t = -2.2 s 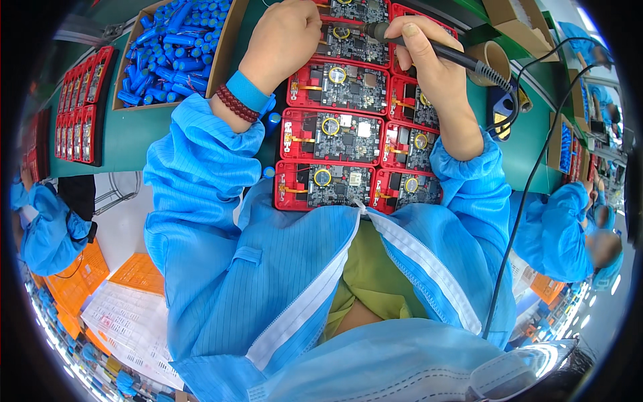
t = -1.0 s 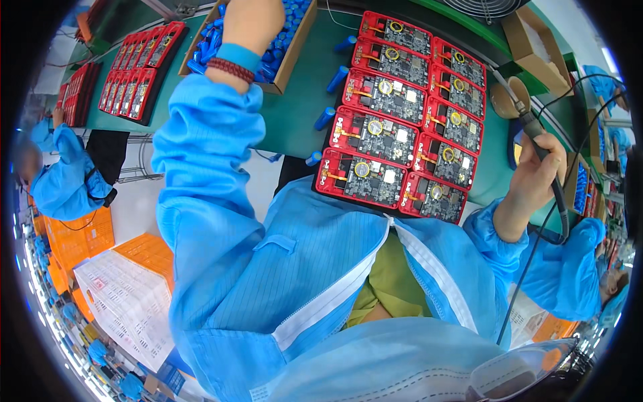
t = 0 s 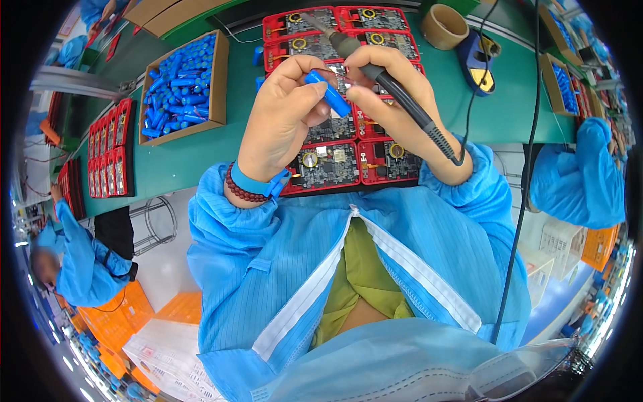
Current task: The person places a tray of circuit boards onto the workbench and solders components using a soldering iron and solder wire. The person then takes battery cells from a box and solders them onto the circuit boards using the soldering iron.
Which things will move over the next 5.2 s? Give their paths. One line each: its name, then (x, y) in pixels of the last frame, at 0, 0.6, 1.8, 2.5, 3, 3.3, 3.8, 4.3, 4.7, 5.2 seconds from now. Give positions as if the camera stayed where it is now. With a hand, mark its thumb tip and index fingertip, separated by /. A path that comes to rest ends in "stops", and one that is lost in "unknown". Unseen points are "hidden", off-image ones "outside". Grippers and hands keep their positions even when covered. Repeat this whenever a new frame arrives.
soldering iron: (387, 82) (402, 87) (425, 81) (401, 99) (506, 29) outside (398, 2) outside stops
blue battery cell: (329, 92) (354, 106) (324, 121) (273, 102) (236, 91) hidden hidden hidden hidden hidden
left hand: (322, 81)/(326, 65) (340, 83)/(346, 85) (328, 78)/(326, 78) (356, 104)/(360, 93) (227, 51)/(229, 54) (251, 30)/(250, 36) (278, 18)/(276, 20) stops
right hand: (356, 88)/(354, 57) (370, 89)/(369, 66) (402, 77)/(404, 60) (380, 104)/(380, 86) (483, 11)/(488, 7) outside outside/(370, 3) outside stops

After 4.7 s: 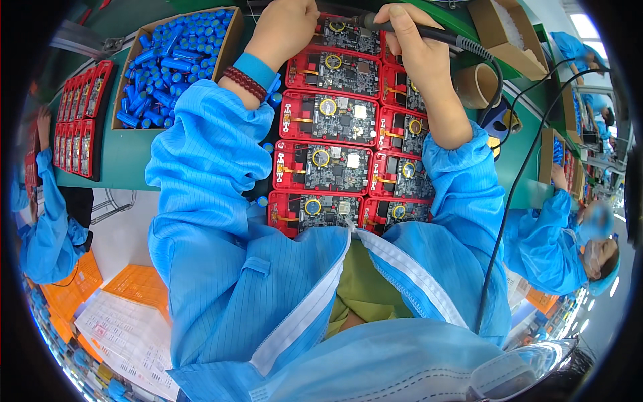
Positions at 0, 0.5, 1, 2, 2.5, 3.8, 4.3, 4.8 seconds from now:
soldering iron: (422, 30) (426, 31) (423, 31) (430, 33) (505, 105) (434, 175) (453, 182) (461, 187)
blue battery cell: hidden hidden hidden hidden hidden (380, 171) (393, 172) (372, 212)
left hand: (315, 8)/(313, 12) (314, 9)/(312, 13) (313, 13)/(313, 15) (312, 12)/(310, 16) (313, 12)/(313, 15) (375, 165)/(383, 139) (382, 155)/(386, 131) (402, 172)/(400, 174)
right hand: (391, 7)/(379, 21) (400, 7)/(385, 18) (396, 7)/(382, 20) (417, 11)/(399, 20) (532, 116)/(496, 87) (393, 169)/(413, 144) (415, 170)/(436, 154) (422, 173)/(445, 155)

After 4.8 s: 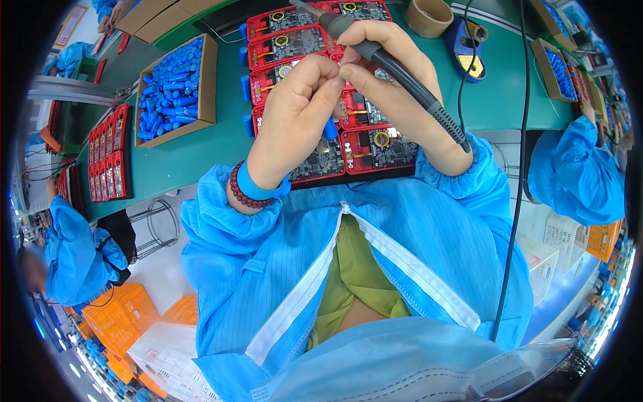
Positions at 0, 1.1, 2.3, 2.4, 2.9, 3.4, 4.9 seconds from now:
soldering iron: (390, 65) (415, 60) (464, 162) (459, 160) (457, 159) (455, 157) (465, 118)
left hand: (338, 82)/(340, 86) (294, 74)/(295, 76) (361, 140)/(359, 138) (360, 139)/(358, 137) stops
right hand: (347, 71)/(344, 40) (397, 64)/(396, 50) (463, 171)/(452, 161) (453, 170)/(444, 160) unknown

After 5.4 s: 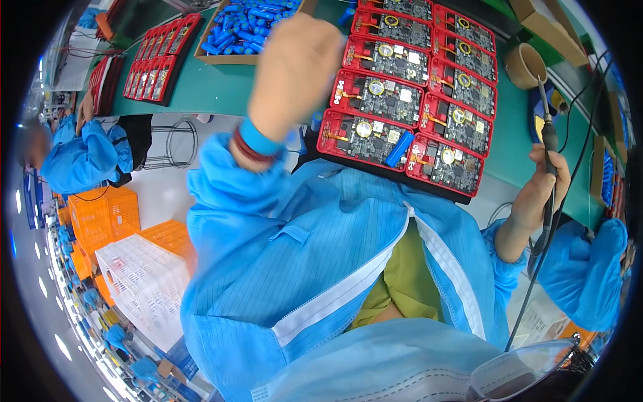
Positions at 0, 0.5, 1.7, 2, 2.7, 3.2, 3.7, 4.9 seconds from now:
soldering iron: (551, 161) (543, 161) (496, 131) (502, 137) (501, 162) (512, 154) (476, 156) (558, 121)
blue battery cell: hidden hidden (454, 132) (440, 151) (419, 174) hidden hidden hidden
left hand: (333, 48)/(334, 46) (273, 9)/outside (456, 108)/(457, 107) (460, 118)/(460, 121) (450, 149)/(444, 157) (450, 141)/(449, 142) (447, 136)/(454, 134) (421, 80)/(416, 81)
right hand: (551, 176)/(550, 150) (541, 174)/(540, 146) (466, 127)/(484, 101) (473, 128)/(490, 108) (472, 161)/(488, 158) (480, 142)/(501, 131) (461, 156)/(469, 134) (561, 111)/(545, 104)

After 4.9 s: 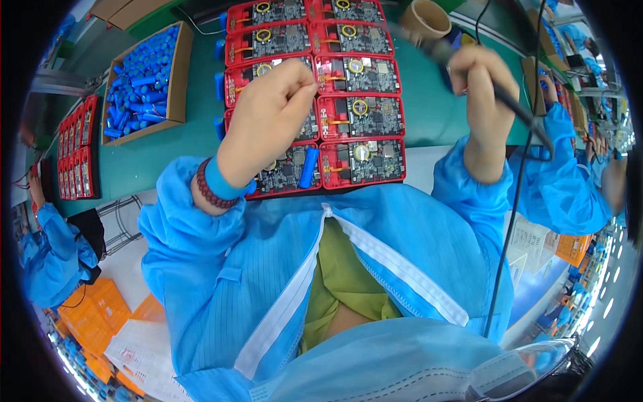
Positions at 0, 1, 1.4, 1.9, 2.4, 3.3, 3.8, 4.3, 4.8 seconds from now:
soldering iron: (472, 75) (430, 126) (438, 129) (433, 125) (431, 127) (461, 142) (473, 154) (482, 149) (472, 139)
left hand: (305, 90)/(302, 92) (334, 97)/(331, 97) (333, 99)/(332, 97) (333, 98)/(331, 95) (333, 98)/(331, 96) (313, 107)/(334, 92) (326, 111)/(335, 103) (213, 71)/(215, 65) (141, 79)/(149, 66)
right hand: (473, 63)/(452, 61) (425, 124)/(414, 123) (432, 126)/(419, 123) (426, 121)/(413, 118) (424, 123)/(412, 120) (466, 141)/(445, 129) (481, 153)/(463, 139) (501, 153)/(478, 135) (491, 141)/(466, 124)

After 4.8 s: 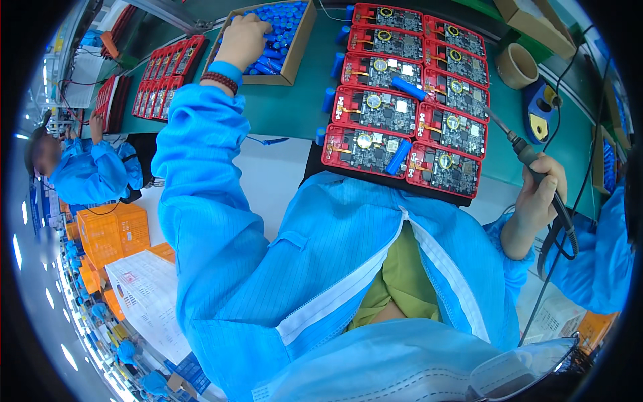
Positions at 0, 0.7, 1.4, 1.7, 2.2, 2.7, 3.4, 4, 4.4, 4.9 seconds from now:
soldering iron: (537, 173) (517, 129) (495, 142) (493, 137) (518, 138) (485, 126) (581, 50) (524, 110) (517, 111) (514, 111)
blue battery cell: hidden (375, 78) (413, 151) (394, 153) (361, 157) hidden hidden (368, 113) (370, 117) (371, 119)
left hand: (259, 36)/(269, 28) (363, 57)/(373, 59) (457, 137)/(454, 143) (450, 127)/(447, 124) (432, 86)/(431, 86) (452, 112)/(451, 110) (407, 70)/(403, 75) (434, 64)/(428, 61) (437, 72)/(434, 71) (435, 73)/(434, 72)
right hand: (553, 176)/(536, 159) (508, 140)/(508, 119) (472, 142)/(479, 119) (473, 133)/(479, 114) (500, 127)/(510, 115) (470, 121)/(478, 105) unknown

